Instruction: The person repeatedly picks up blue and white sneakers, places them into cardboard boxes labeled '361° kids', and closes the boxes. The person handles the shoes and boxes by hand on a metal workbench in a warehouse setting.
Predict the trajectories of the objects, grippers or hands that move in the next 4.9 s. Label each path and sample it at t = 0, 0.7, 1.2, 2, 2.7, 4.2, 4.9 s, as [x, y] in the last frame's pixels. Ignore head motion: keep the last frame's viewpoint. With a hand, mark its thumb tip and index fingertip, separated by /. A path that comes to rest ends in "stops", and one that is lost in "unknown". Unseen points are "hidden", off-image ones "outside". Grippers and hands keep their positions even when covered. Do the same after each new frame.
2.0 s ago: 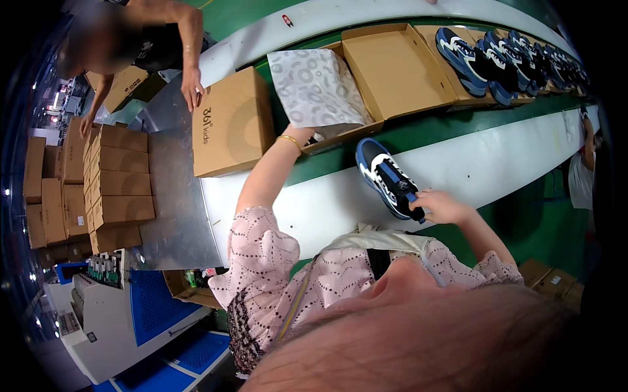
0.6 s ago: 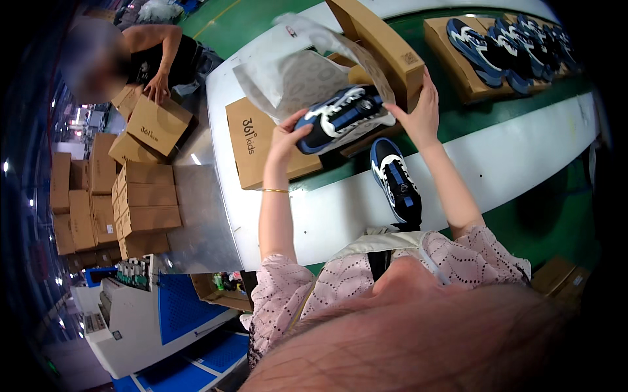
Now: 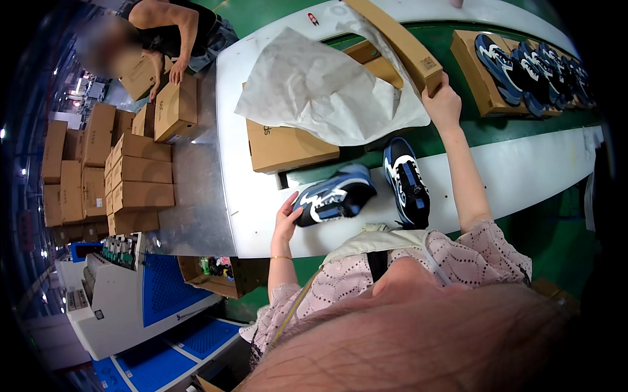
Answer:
361° kids cardboard shoebox: [373, 78] [386, 87] [399, 87] [411, 99] [412, 92] [474, 90] [474, 90]
361° kids cardboard shoebox: [286, 142] [286, 142] [286, 142] [286, 142] [286, 142] [327, 111] [361, 115]
blue and white sneaker: [406, 183] [406, 183] [406, 183] [402, 183] [427, 64] hidden hidden
blue and white sneaker: [334, 196] [334, 188] [334, 180] [407, 82] [482, 72] stops
blue and white sneaker: hidden hidden hidden hidden hidden [346, 107] [370, 126]
patterned white tissue paper: [324, 90] [376, 106] hidden hidden hidden hidden hidden
patterned white tissue paper: hidden hidden hidden hidden hidden [357, 81] [346, 106]
left hand: [299, 206]/[291, 189] [388, 95]/[388, 89] [343, 145]/[333, 130] [402, 93]/[431, 76] [367, 89]/[369, 94] [346, 155]/[346, 146] [353, 153]/[347, 137]
right hand: [426, 89]/[436, 73] [418, 117]/[436, 85] [413, 139]/[397, 119] [412, 205]/[420, 178] [411, 87]/[411, 71] [411, 101]/[411, 90] [385, 132]/[377, 123]

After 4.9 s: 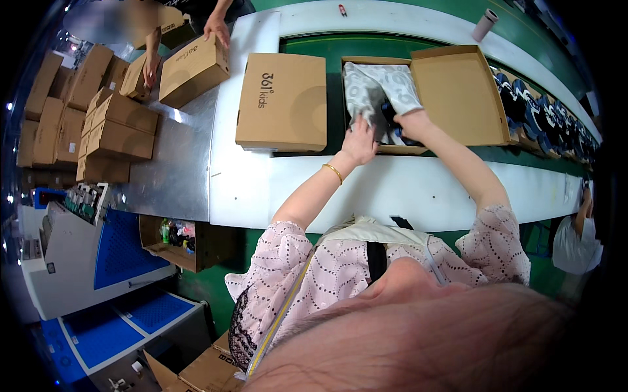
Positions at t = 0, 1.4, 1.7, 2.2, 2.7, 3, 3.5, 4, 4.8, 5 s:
361° kids cardboard shoebox: [388, 106] [398, 100] [400, 97] [399, 96] [454, 102] [476, 111] stops
361° kids cardboard shoebox: [282, 102] [282, 102] [282, 102] [282, 102] [282, 102] [282, 102] [282, 102] [282, 102] [331, 103] [330, 102]
blue and white sneaker: [392, 120] [410, 191] [410, 191] [410, 191] [413, 194] [406, 185] [437, 149] [482, 103] stops
blue and white sneaker: hidden [339, 196] [339, 191] [339, 191] [339, 191] [339, 191] [366, 192] [519, 115] [525, 120] [525, 120]
patterned white tissue paper: [378, 93] [333, 115] [341, 100] hidden hidden hidden hidden hidden hidden hidden
left hand: [372, 140]/[370, 123] [297, 187]/[299, 177] [333, 127]/[322, 117] [368, 122]/[369, 109] [433, 108]/[421, 95] [408, 123]/[403, 112] [360, 200]/[375, 173] [510, 108]/[535, 124] [299, 128]/[288, 138] [301, 135]/[302, 144]
right hand: [407, 128]/[401, 118] [410, 131]/[412, 128] [433, 147]/[439, 150] [422, 145]/[423, 122] [434, 230]/[439, 206] [426, 216]/[435, 201] [450, 187]/[461, 180] [511, 147]/[519, 140] [454, 153]/[455, 149] [380, 154]/[381, 154]

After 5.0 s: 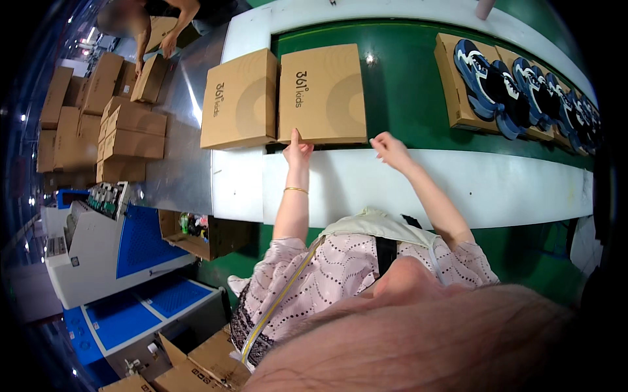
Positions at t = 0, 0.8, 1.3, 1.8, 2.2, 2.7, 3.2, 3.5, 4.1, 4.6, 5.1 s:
361° kids cardboard shoebox: [322, 95] [415, 81] [483, 116] stops
361° kids cardboard shoebox: [238, 100] [238, 100] [238, 100] [238, 100] [238, 100] [238, 100] [238, 100] [246, 100] [364, 79] [376, 84] [403, 76]
blue and white sneaker: hidden [426, 91] [423, 99] [447, 66] [479, 73] [541, 128] [443, 83] [451, 88] stops
blue and white sneaker: hidden hidden hidden [408, 96] [412, 151] [407, 171] [407, 171] [406, 172] [504, 154] [532, 128] [532, 128]
blue and white sneaker: hidden hidden hidden hidden hidden hidden hidden hidden hidden [387, 95] [400, 78]
patterned white tissue paper: hidden [404, 67] [405, 82] [396, 62] [437, 74] [436, 76] hidden hidden hidden hidden hidden
left hand: [296, 130]/[300, 139] [485, 142]/[487, 113] [400, 129]/[394, 116] [406, 114]/[395, 96] [362, 134]/[384, 129] [405, 108]/[396, 77] [352, 108]/[351, 95] [230, 138]/[227, 149] [344, 110]/[344, 108] [447, 132]/[449, 105] [371, 115]/[361, 117]
right hand: [374, 145]/[377, 145] [419, 110]/[422, 111] [425, 124]/[422, 122] [450, 101]/[462, 87] [496, 84]/[496, 78] [556, 193]/[553, 163] [458, 122]/[462, 108] [427, 204]/[439, 189] [497, 197]/[507, 182] [446, 144]/[446, 140] [395, 106]/[396, 104]

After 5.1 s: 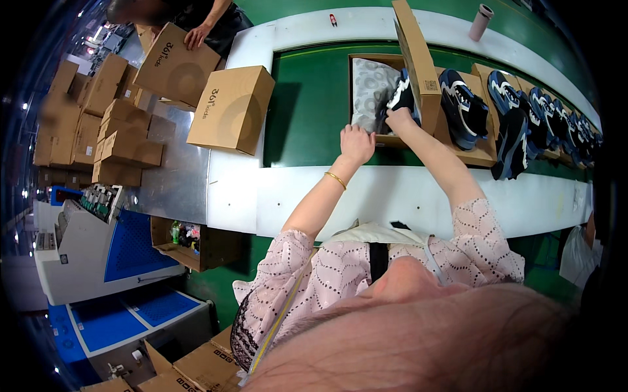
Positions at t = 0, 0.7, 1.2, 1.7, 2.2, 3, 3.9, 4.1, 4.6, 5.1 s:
361° kids cardboard shoebox: [231, 109] [231, 109] [231, 109] [231, 109] [231, 109] [231, 109] [231, 109] [231, 109] [304, 119] [323, 113]
blue and white sneaker: [462, 108] [462, 108] [462, 108] [462, 108] [462, 108] [488, 107] [514, 111] [515, 110] [505, 114] [505, 114]
blue and white sneaker: [510, 142] [510, 142] [510, 142] [510, 142] [510, 142] [510, 142] [536, 147] [544, 138] [524, 127] [524, 127]
blue and white sneaker: [401, 98] [437, 91] [459, 93] [458, 87] [542, 136] [427, 85] stops
blue and white sneaker: hidden hidden hidden [380, 144] [371, 195] [387, 184] [471, 91] stops
patterned white tissue paper: [371, 93] [381, 86] [385, 87] [397, 84] [406, 87] hidden hidden hidden hidden hidden
left hand: [373, 133]/[363, 135] [378, 110]/[360, 82] [390, 110]/[381, 92] [358, 142]/[369, 131] [409, 123]/[402, 109] [379, 199]/[405, 172] [507, 155]/[514, 138] [505, 145]/[514, 136] [282, 162]/[290, 162] [419, 185]/[423, 163]
right hand: [396, 125]/[396, 124] [455, 114]/[459, 103] [478, 119]/[480, 111] [492, 119]/[483, 108] [561, 211]/[556, 175] [484, 139]/[494, 127] [542, 165]/[547, 157] [546, 143]/[550, 136] [489, 162]/[488, 157] [332, 149]/[331, 148]

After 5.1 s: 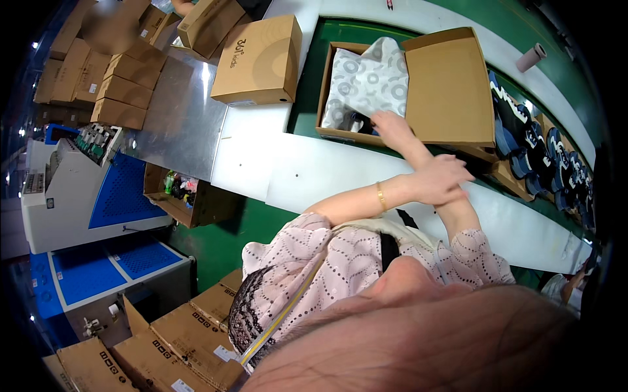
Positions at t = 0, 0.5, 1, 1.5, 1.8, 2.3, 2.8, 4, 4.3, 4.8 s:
361° kids cardboard shoebox: [368, 95] [368, 95] [368, 95] [368, 95] [368, 95] [408, 88] [412, 88] [409, 95] [420, 111] [420, 111]
blue and white sneaker: [361, 122] [390, 101] [455, 109] [410, 188] [409, 171] [409, 171] [409, 171] [409, 171] [409, 166] [407, 180]
blue and white sneaker: hidden hidden [357, 105] [360, 102] [362, 100] [365, 96] [344, 53] [339, 168] [337, 169] [424, 90]
patterned white tissue paper: [368, 83] [366, 82] [372, 78] [389, 86] [394, 82] [404, 75] [381, 96] [382, 67] [408, 95] [408, 95]
left hand: [456, 190]/[463, 172] [352, 114]/[359, 102] [334, 78]/[332, 90] [372, 110]/[353, 80] [386, 108]/[380, 83] [326, 85]/[318, 68] [299, 83]/[312, 81] [352, 112]/[363, 102] [322, 187]/[349, 166] [401, 96]/[432, 93]
right hand: [373, 130]/[372, 129] [390, 109]/[389, 100] [502, 139]/[501, 127] [431, 232]/[438, 221] [421, 154]/[448, 138] [430, 117]/[450, 102] [427, 131]/[445, 121] [404, 155]/[410, 134] [439, 171]/[438, 157] [423, 189]/[419, 183]

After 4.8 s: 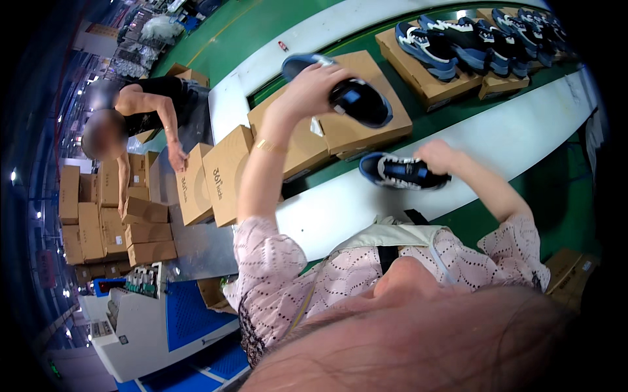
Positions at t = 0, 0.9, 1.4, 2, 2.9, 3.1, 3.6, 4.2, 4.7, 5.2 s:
361° kids cardboard shoebox: [363, 113] [345, 108] [321, 118] stops
361° kids cardboard shoebox: [289, 142] [289, 142] [287, 132] [308, 130] [308, 130] [308, 130] [308, 130] [308, 130] [313, 117] [306, 123]
blue and white sneaker: [404, 171] [351, 69] stops
blue and white sneaker: [339, 90] [331, 106] stops
blue and white sneaker: hidden hidden hidden [307, 129] [301, 91] [313, 105] [310, 105] [315, 107] [407, 52] [305, 122]
blue and white sneaker: hidden hidden hidden hidden [280, 151] [280, 151] [312, 173] [340, 193] [346, 205] [340, 208]
patterned white tissue paper: hidden hidden hidden [278, 131] [294, 127] [284, 123] [291, 133] [293, 134] [329, 116] hidden
left hand: [336, 109]/[355, 82] [353, 126]/[339, 121] [298, 166]/[309, 169] [336, 135]/[332, 132] [291, 145]/[288, 136] [273, 135]/[277, 145] [318, 131]/[304, 130] [306, 187]/[302, 174] [359, 142]/[351, 136] [342, 222]/[342, 186]
right hand: [429, 164]/[422, 161] [398, 119]/[400, 107] [371, 176]/[370, 171] [331, 146]/[332, 136] [326, 110]/[326, 93] [337, 107]/[337, 92] [327, 115]/[327, 101] [343, 100]/[343, 91] [466, 87]/[451, 71] [341, 132]/[329, 124]

